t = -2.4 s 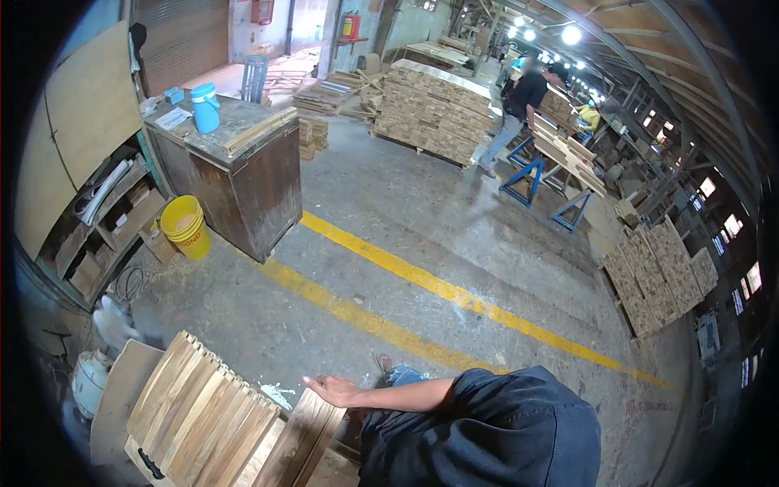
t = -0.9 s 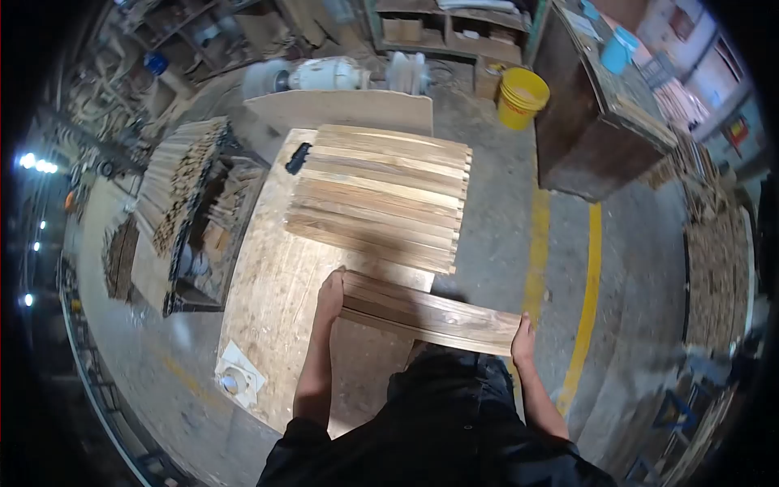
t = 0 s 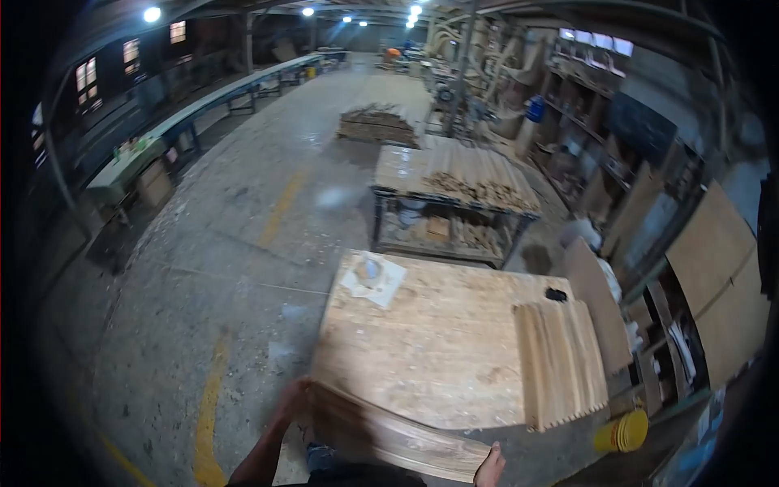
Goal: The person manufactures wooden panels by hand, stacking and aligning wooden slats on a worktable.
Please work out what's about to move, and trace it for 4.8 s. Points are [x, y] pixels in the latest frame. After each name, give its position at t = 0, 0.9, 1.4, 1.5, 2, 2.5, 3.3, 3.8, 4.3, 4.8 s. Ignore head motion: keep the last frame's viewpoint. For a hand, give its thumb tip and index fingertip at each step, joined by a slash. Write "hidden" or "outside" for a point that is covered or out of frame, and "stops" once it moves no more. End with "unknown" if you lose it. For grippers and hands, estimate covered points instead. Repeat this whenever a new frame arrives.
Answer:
bundle of wooden slats: [392, 436] [228, 260] [264, 173] [269, 161] [317, 116] [354, 106] [417, 117] [427, 141] stops
left hand: [310, 386]/[314, 381] [181, 245]/[189, 255] [226, 171]/[227, 177] [234, 157]/[235, 164] [297, 106]/[296, 114] [336, 98]/[336, 103] [417, 107]/[415, 111] [430, 134]/[429, 137] stops
right hand: [496, 445]/[484, 449] [290, 244]/[289, 262] [309, 161]/[308, 172] [312, 153]/[309, 162] [348, 119]/[344, 126] [380, 107]/[378, 113] [425, 125]/[422, 128] [433, 147]/[429, 149] stops

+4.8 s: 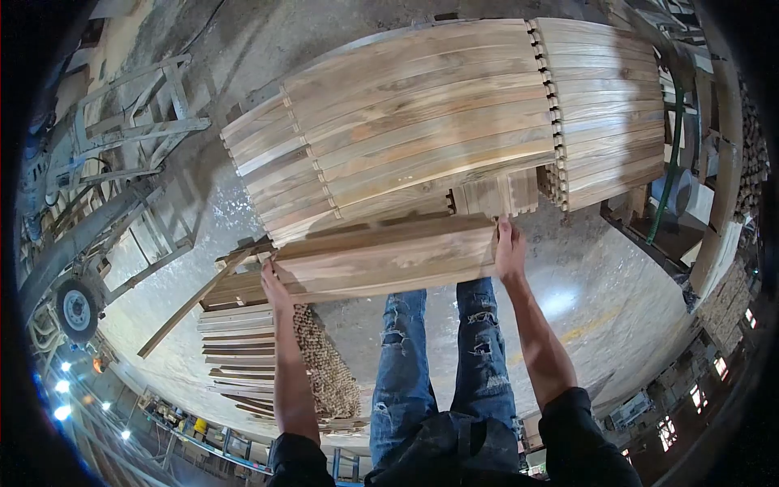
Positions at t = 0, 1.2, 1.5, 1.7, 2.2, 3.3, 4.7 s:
bundle of wooden slats: [385, 258] [382, 157] [399, 164] [408, 179] [443, 192] [446, 183] [438, 186]
left hand: [265, 263]/[269, 256] [231, 203]/[243, 197] [258, 226]/[264, 215] [260, 247]/[270, 235] [331, 247]/[338, 239] [336, 228]/[348, 219] [325, 229]/[332, 221]
right hand: [505, 217]/[496, 232] [550, 134]/[535, 139] [533, 154]/[523, 145] [540, 175]/[531, 165] [547, 186]/[538, 181] [550, 168]/[538, 158] [583, 176]/[595, 155]

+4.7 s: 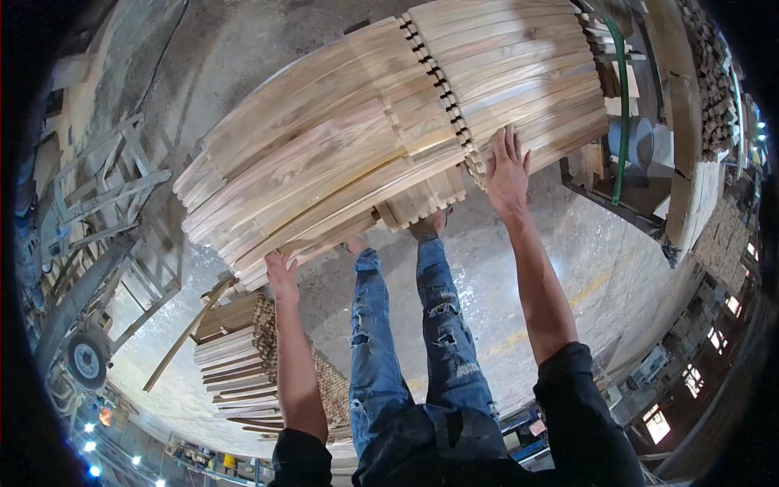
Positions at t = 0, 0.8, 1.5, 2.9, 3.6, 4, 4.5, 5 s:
bundle of wooden slats: [363, 195] [319, 198] [293, 186] [355, 220] [361, 203] [357, 204] [345, 193] [337, 189]
left hand: [267, 255]/[274, 246] [231, 268]/[235, 262] [200, 257]/[193, 249] [277, 287]/[278, 275] [284, 261]/[283, 252] [279, 258]/[284, 251] [258, 254]/[275, 247] [262, 259]/[266, 258]
right hand: [494, 153]/[504, 129] [420, 171]/[429, 158] [389, 145]/[401, 125] [459, 194]/[456, 183] [456, 176]/[445, 169] [455, 178]/[457, 171] [480, 184]/[484, 176] [615, 129]/[615, 129]

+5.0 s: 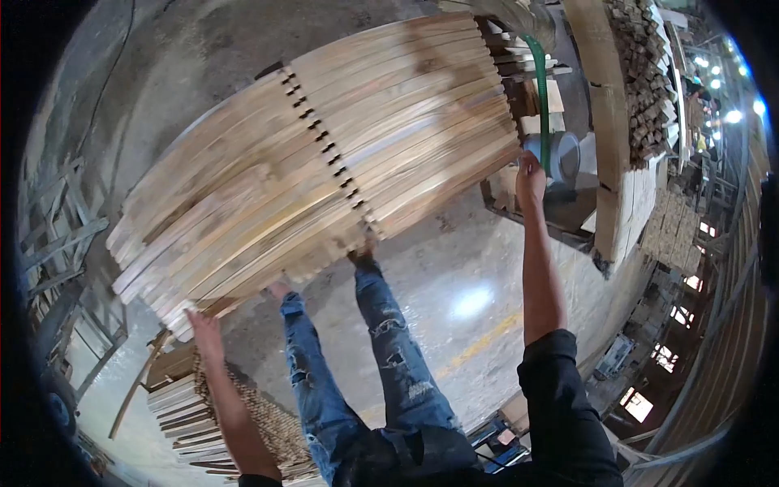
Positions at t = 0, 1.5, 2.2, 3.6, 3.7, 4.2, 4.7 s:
bundle of wooden slats: [250, 241] [250, 241] [225, 217] [284, 273] [283, 273] [279, 269] [276, 263]
left hand: [187, 313]/[193, 311] [123, 328]/[130, 323] [116, 279]/[126, 275] [199, 316]/[209, 311] stops
right hand: [526, 153]/[528, 153] [452, 113]/[451, 100] [259, 146]/[286, 159] [374, 252]/[360, 243] [368, 253]/[355, 243] [363, 240]/[350, 231] [325, 255]/[304, 257]

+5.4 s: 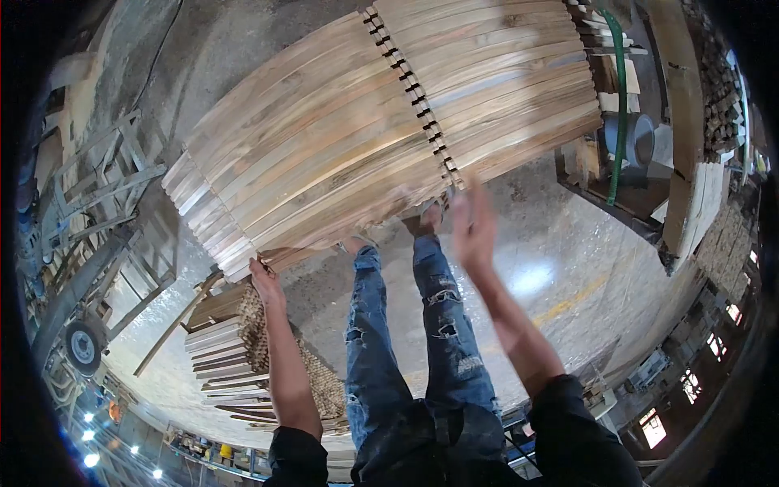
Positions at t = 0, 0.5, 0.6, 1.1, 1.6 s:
right hand: [457, 204]/[471, 181] [475, 116]/[502, 92] [475, 115]/[502, 91] unknown

